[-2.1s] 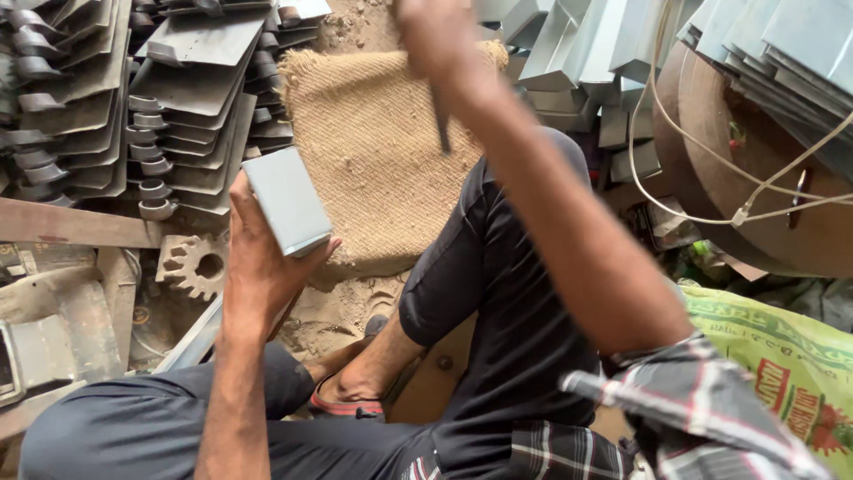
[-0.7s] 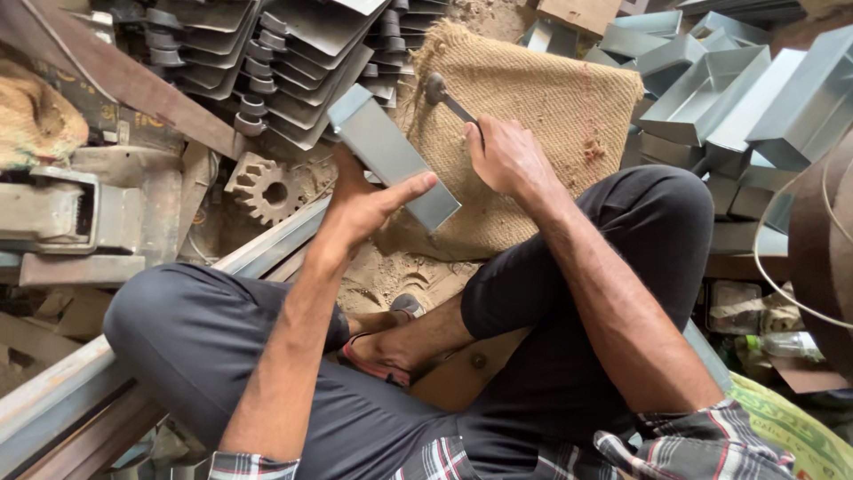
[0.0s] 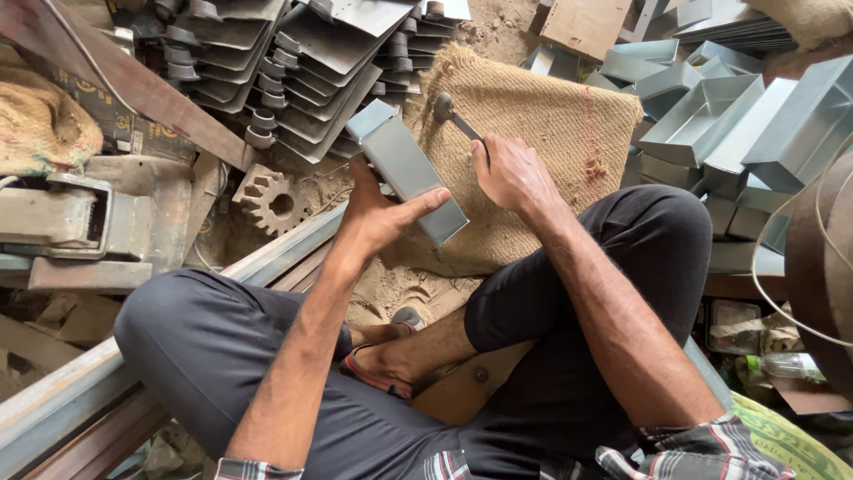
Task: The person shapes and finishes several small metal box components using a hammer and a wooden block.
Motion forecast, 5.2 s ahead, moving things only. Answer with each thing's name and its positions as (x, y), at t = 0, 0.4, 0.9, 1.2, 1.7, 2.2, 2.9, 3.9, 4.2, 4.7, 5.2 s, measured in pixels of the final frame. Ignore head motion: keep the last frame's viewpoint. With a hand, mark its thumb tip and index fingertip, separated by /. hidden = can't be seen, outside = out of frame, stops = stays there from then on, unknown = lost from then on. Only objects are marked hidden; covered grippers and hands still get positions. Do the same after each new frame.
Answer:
small rectangular sheet-metal box: (408, 172) (407, 171) (408, 171) (408, 172) (404, 171) (371, 150) (391, 199) (454, 158) (458, 148) (457, 143) (456, 140)
ball-peen hammer: (469, 131) (467, 128) (468, 128) (466, 129) (469, 112) (448, 143) (452, 160) (507, 237) (684, 196) (628, 196) (486, 211)
left hand: (444, 200)/(395, 158) (446, 202)/(417, 172) (448, 201)/(389, 157) (444, 202)/(420, 173) (443, 196)/(403, 166) (389, 156)/(377, 160) (427, 231)/(420, 178) (472, 185)/(444, 161) (473, 184)/(443, 159) (474, 184)/(443, 155) (468, 179)/(449, 154)
right hand: (474, 144)/(488, 163) (474, 141)/(486, 161) (473, 140)/(486, 161) (472, 139)/(487, 162) (481, 124)/(485, 157) (432, 187)/(460, 178) (439, 200)/(468, 192) (535, 263)/(516, 203) (626, 265)/(634, 213) (566, 269)/(562, 213) (521, 231)/(481, 181)

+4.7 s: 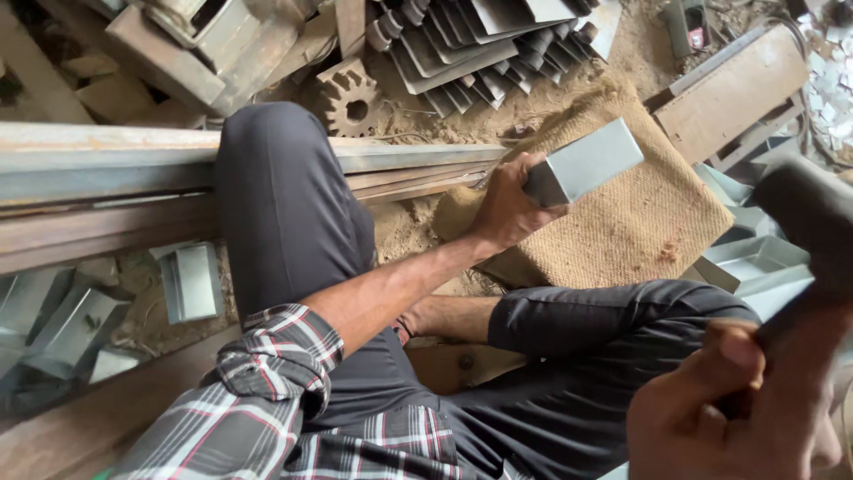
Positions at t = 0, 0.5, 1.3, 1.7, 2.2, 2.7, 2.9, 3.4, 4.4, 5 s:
small rectangular sheet-metal box: (584, 164) (587, 162) (593, 165) (583, 178) (485, 205) stops
ball-peen hammer: (800, 293) (653, 234) (598, 198) (664, 254) (609, 268) (629, 254) (637, 261) (570, 264) (578, 279) (573, 260)
left hand: (574, 206)/(561, 165) (575, 198)/(569, 168) (575, 210)/(568, 169) (575, 202)/(571, 165) (508, 217)/(502, 192) (497, 220)/(493, 204) (495, 219)/(493, 201) (494, 221)/(494, 202) (492, 215)/(490, 200) (495, 212)/(492, 201)
right hand: (685, 319)/(719, 274) (663, 268)/(685, 209) (627, 243)/(636, 172) (644, 290)/(691, 234) (591, 290)/(622, 248) (606, 284)/(636, 234) (612, 290)/(661, 250) (568, 281)/(596, 237) (560, 303)/(594, 259) (562, 282)/(593, 238)

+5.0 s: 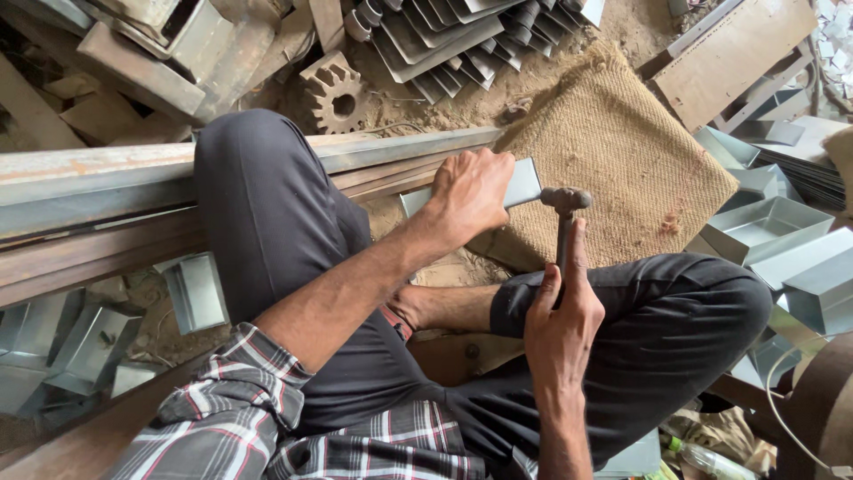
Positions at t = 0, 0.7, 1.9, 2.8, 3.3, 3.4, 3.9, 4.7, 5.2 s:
small rectangular sheet-metal box: (473, 192) (469, 191) (503, 202) (513, 200) (535, 183) (523, 181) (533, 189) (469, 205) (481, 190)
ball-peen hammer: (564, 243) (621, 255) (580, 300) (589, 284) (611, 342) (633, 342) (627, 275) (593, 301) (539, 268)
left hand: (486, 198)/(482, 187) (481, 194)/(478, 183) (524, 162)/(512, 129) (503, 168)/(504, 160) (502, 160)/(517, 143) (498, 158)/(517, 146) (495, 163)/(516, 139) (458, 171)/(456, 176) (468, 157)/(467, 152)
right hand: (555, 265)/(582, 218) (626, 288)/(646, 261) (559, 322)/(599, 282) (571, 315)/(590, 263) (599, 374)/(636, 331) (625, 367)/(669, 319) (611, 303)/(655, 258) (577, 315)/(581, 304) (531, 281)/(531, 284)

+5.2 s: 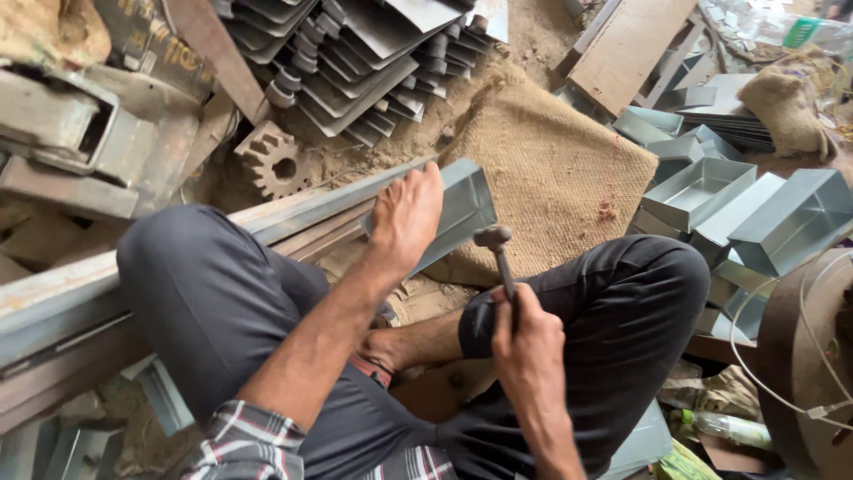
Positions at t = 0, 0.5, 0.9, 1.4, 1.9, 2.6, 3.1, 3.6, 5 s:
small rectangular sheet-metal box: (440, 213) (447, 204) (448, 206) (457, 207) (480, 180) (494, 194) (498, 198) (499, 197) (476, 172)
ball-peen hammer: (507, 277) (544, 283) (553, 273) (495, 273) (556, 325) (660, 319) (610, 318) (599, 314) (588, 302)
left hand: (419, 185)/(418, 180) (428, 173)/(427, 167) (427, 179)/(425, 176) (436, 178)/(432, 177) (437, 171)/(449, 154) (451, 196)/(462, 167) (455, 200)/(466, 168) (474, 194)/(473, 166) (442, 173)/(450, 147)
right hand: (501, 293)/(503, 294) (530, 301)/(517, 308) (546, 291)/(531, 295) (495, 296)/(504, 307) (551, 341)/(533, 358) (611, 322)/(601, 316) (596, 325)/(573, 335) (590, 321)/(567, 332) (583, 311)/(564, 325)

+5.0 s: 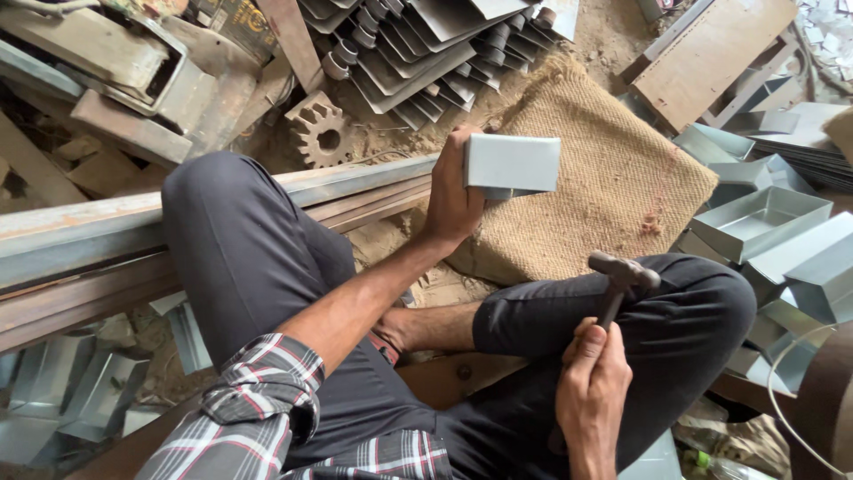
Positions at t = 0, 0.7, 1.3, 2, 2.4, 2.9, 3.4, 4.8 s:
small rectangular sheet-metal box: (510, 165) (529, 176) (533, 169) (524, 184) (548, 210) (545, 199) (535, 211) (526, 213)
ball-peen hammer: (609, 313) (593, 253) (756, 383) (560, 310) (556, 312) (779, 286) (750, 184) (639, 315)
left hand: (476, 163)/(488, 137) (493, 169)/(498, 140) (497, 171)/(499, 139) (508, 198)/(500, 156) (540, 247)/(524, 154) (519, 256)/(537, 157) (516, 261)/(534, 160) (558, 265)/(532, 200)
right hand: (602, 321)/(580, 333) (567, 274)/(567, 273) (705, 344)/(666, 323) (547, 322)/(528, 331) (543, 322)/(525, 324) (742, 315)/(719, 321) (719, 212)/(691, 230) (627, 319)/(594, 324)

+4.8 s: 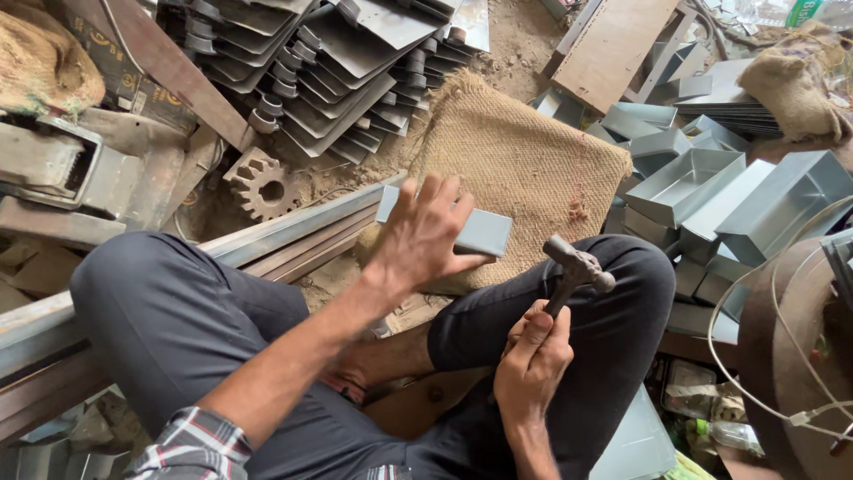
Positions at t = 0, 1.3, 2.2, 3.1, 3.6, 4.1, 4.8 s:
small rectangular sheet-metal box: (446, 223) (417, 241) (416, 251) (417, 246) (419, 245) (431, 240) (433, 238)
ball-peen hammer: (557, 301) (509, 247) (493, 250) (496, 249) (500, 247) (508, 242) (563, 215)
left hand: (488, 266)/(449, 209) (436, 216)/(446, 181) (442, 216)/(452, 185) (455, 251)/(435, 181) (452, 246)/(436, 175) (452, 249)/(433, 195) (454, 249)/(434, 197)
right hand: (543, 309)/(522, 319) (497, 265)/(505, 239) (486, 265)/(489, 237) (489, 264)/(494, 239) (493, 263)/(504, 232) (505, 261)/(520, 212) (551, 250)/(567, 184)

